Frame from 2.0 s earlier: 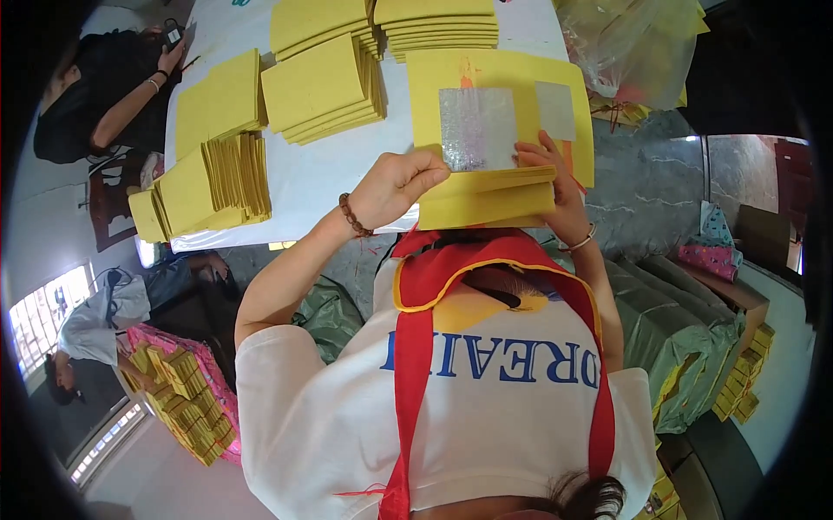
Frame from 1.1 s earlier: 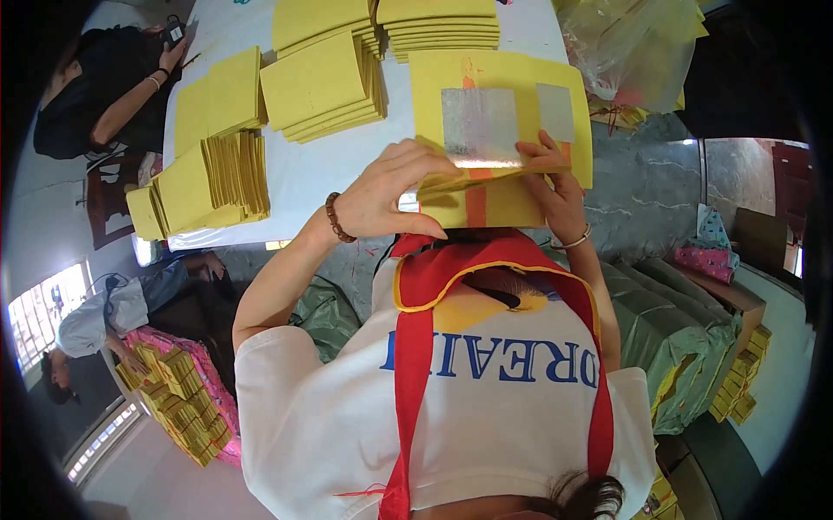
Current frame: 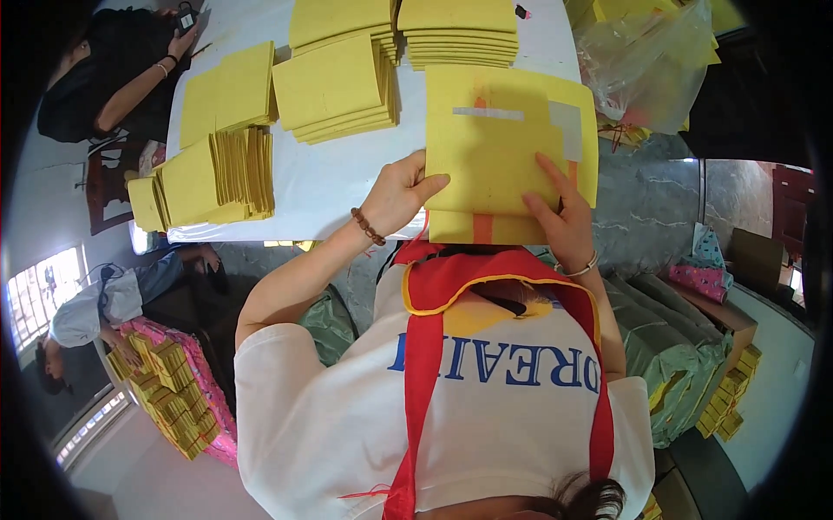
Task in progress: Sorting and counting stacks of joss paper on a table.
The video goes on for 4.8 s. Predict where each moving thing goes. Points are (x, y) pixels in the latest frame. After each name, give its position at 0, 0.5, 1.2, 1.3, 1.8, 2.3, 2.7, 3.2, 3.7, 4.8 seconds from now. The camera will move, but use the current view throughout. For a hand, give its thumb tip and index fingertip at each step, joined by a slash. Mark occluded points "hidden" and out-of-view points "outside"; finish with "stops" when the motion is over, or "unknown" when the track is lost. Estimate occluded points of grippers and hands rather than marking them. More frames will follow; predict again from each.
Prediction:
bundle of yellow joss paper: (491, 164) (488, 166) (493, 161) (492, 162) (479, 156) (330, 72) (344, 83) (347, 89) (344, 88) (329, 84)
left hand: (440, 180)/(442, 170) (436, 165)/(425, 146) (489, 211)/(500, 167) (491, 221)/(501, 169) (477, 202)/(492, 172) (309, 105)/(321, 70) (326, 117)/(341, 88) (352, 126)/(348, 101) (354, 110)/(348, 91) (457, 208)/(452, 205)
right hand: (527, 196)/(537, 158) (522, 189)/(531, 156) (503, 240)/(510, 191) (498, 242)/(508, 192) (503, 222)/(503, 187) (518, 217)/(522, 174) (513, 216)/(511, 184) unknown

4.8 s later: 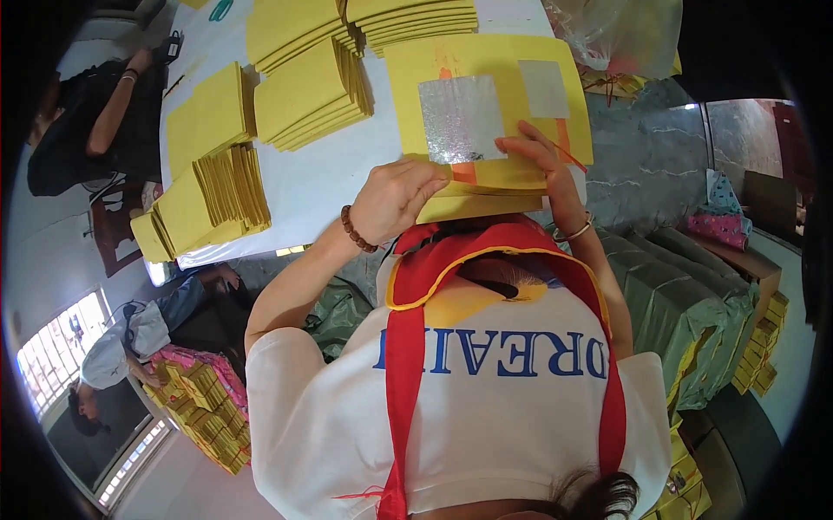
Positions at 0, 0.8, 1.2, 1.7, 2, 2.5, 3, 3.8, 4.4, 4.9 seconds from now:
bundle of yellow joss paper: (463, 125) (464, 121) (462, 115) (465, 151) (465, 132) stops
left hand: (441, 186)/(435, 184) (436, 173)/(435, 170) (421, 181)/(435, 145) (407, 206)/(424, 180) (415, 152)/(412, 152) (419, 138)/(412, 142) (415, 134)/(399, 120) (493, 174)/(488, 124) (467, 191)/(482, 152) (466, 170)/(482, 136)
right hand: (532, 175)/(503, 145) (531, 185)/(506, 146) (522, 161)/(517, 138) (520, 202)/(511, 183) (512, 153)/(518, 116) (508, 150)/(511, 123) (506, 143)/(510, 118) (514, 153)/(528, 117) (492, 206)/(504, 152) (569, 161)/(554, 118)

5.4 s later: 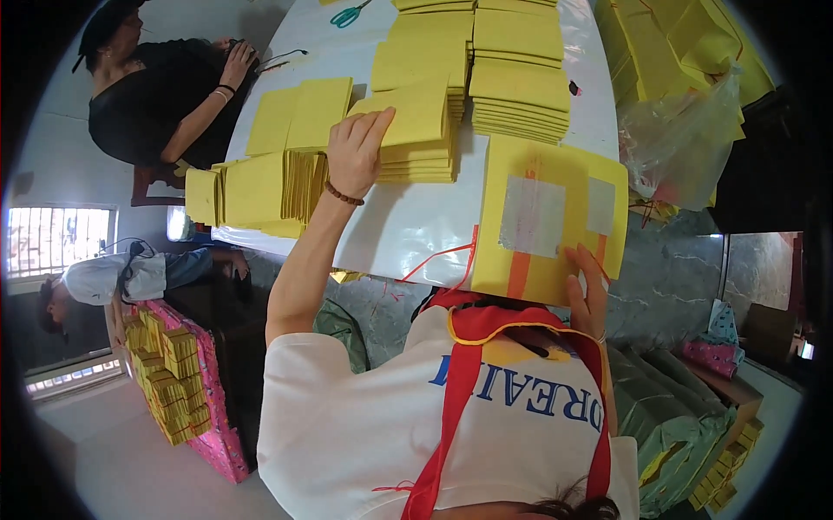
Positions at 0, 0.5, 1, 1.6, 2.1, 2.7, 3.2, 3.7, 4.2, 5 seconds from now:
bundle of yellow joss paper: (401, 116) (413, 133) (413, 133) (403, 128) stops
left hand: (376, 139)/(391, 111) (400, 163)/(408, 139) (408, 155)/(406, 137) (492, 290)/(509, 272) (500, 262)/(500, 257) (501, 255)/(499, 254) (482, 236)/(507, 225) (481, 247)/(489, 234) (483, 231)/(483, 222) (476, 233)/(468, 215)
right hand: (569, 282)/(576, 250) (556, 283)/(558, 258) (553, 283)/(557, 259) (554, 280)/(556, 256) (568, 280)/(564, 256) (562, 279)/(569, 248) (573, 273)/(583, 246) (561, 265)/(575, 238) (556, 254)/(564, 230) (554, 247)/(562, 224)

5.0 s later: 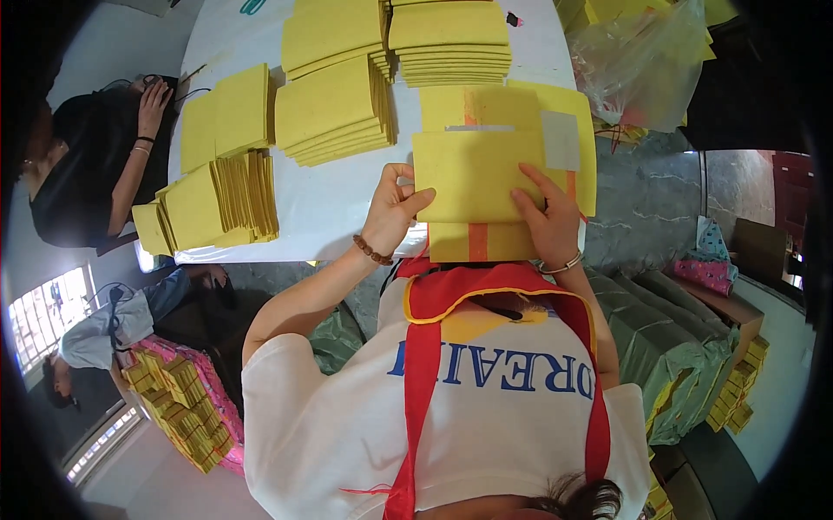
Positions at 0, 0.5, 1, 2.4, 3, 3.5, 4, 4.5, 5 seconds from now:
bundle of yellow joss paper: (479, 177) (483, 177) (481, 177) (331, 105) (335, 110) (333, 105) (319, 106) stops
left hand: (427, 194)/(415, 177) (471, 195)/(473, 160) (488, 216)/(494, 178) (315, 131)/(329, 102) (349, 138)/(342, 115) (337, 117)/(335, 105) (453, 254)/(468, 232) (456, 253)/(466, 236) (452, 233)/(455, 228)
right hand: (516, 195)/(521, 167) (516, 195)/(522, 170) (516, 196)/(526, 166) (545, 223)/(541, 203) (533, 221)/(530, 209) (526, 222)/(524, 206) (524, 224)/(520, 204) (540, 208)/(526, 198) (561, 207)/(529, 195)

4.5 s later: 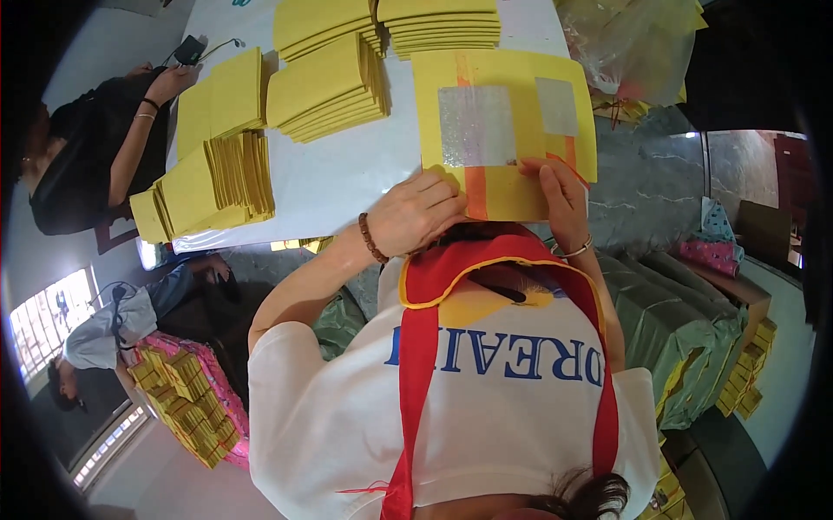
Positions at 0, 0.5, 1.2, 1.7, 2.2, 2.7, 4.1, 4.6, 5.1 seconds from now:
bundle of yellow joss paper: (476, 129) (478, 132) (478, 130) (478, 130) (478, 129) (479, 129) (483, 146) (487, 147) (481, 138)
left hand: (455, 220)/(465, 201) (450, 198)/(453, 193) (449, 184)/(449, 186) (457, 224)/(481, 197) (457, 205)/(466, 192) (458, 224)/(475, 203) (420, 179)/(451, 159) (430, 184)/(431, 174) (433, 154)/(410, 118)
right hand: (540, 171)/(525, 162) (561, 169)/(529, 160) (526, 194)/(532, 150) (525, 183)/(527, 152) (533, 185)/(533, 154) (530, 181)/(529, 162) (533, 189)/(541, 157) (521, 188)/(517, 169) (517, 162)/(525, 132)

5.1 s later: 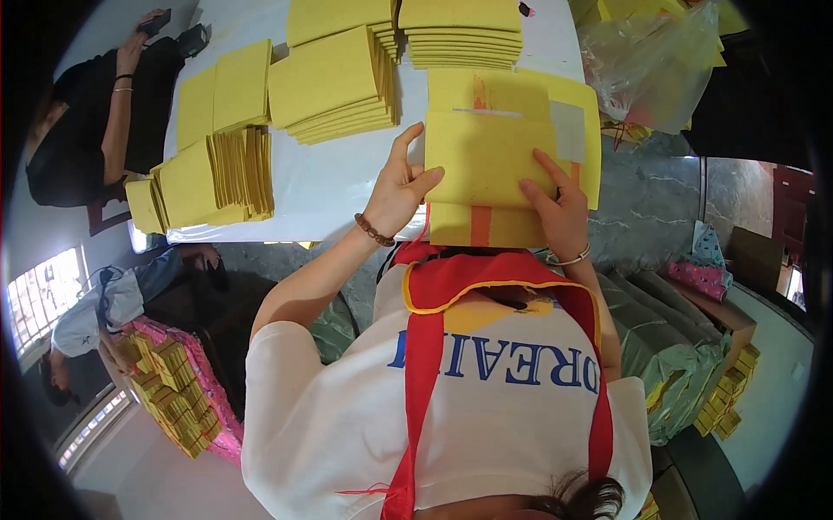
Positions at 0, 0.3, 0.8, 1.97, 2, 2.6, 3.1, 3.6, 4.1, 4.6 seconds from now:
bundle of yellow joss paper: (489, 159) (489, 160) (491, 160) (489, 153) (489, 152) (404, 173) (341, 172) (343, 173) (336, 177) (336, 177)
left hand: (440, 170)/(419, 130) (438, 171)/(419, 132) (466, 182)/(479, 143) (489, 208)/(509, 175) (490, 205)/(509, 173) (392, 194)/(409, 158) (342, 200)/(355, 170) (359, 197)/(356, 171) (351, 167)/(353, 148) (353, 118)/(347, 79)
right hand: (523, 185)/(533, 155) (522, 182)/(533, 152) (520, 182)/(533, 154) (508, 203)/(522, 163) (512, 199)/(523, 161) (572, 171)/(550, 141) (538, 182)/(521, 167) (525, 189)/(516, 174) (517, 192)/(511, 175) (512, 195)/(510, 175)

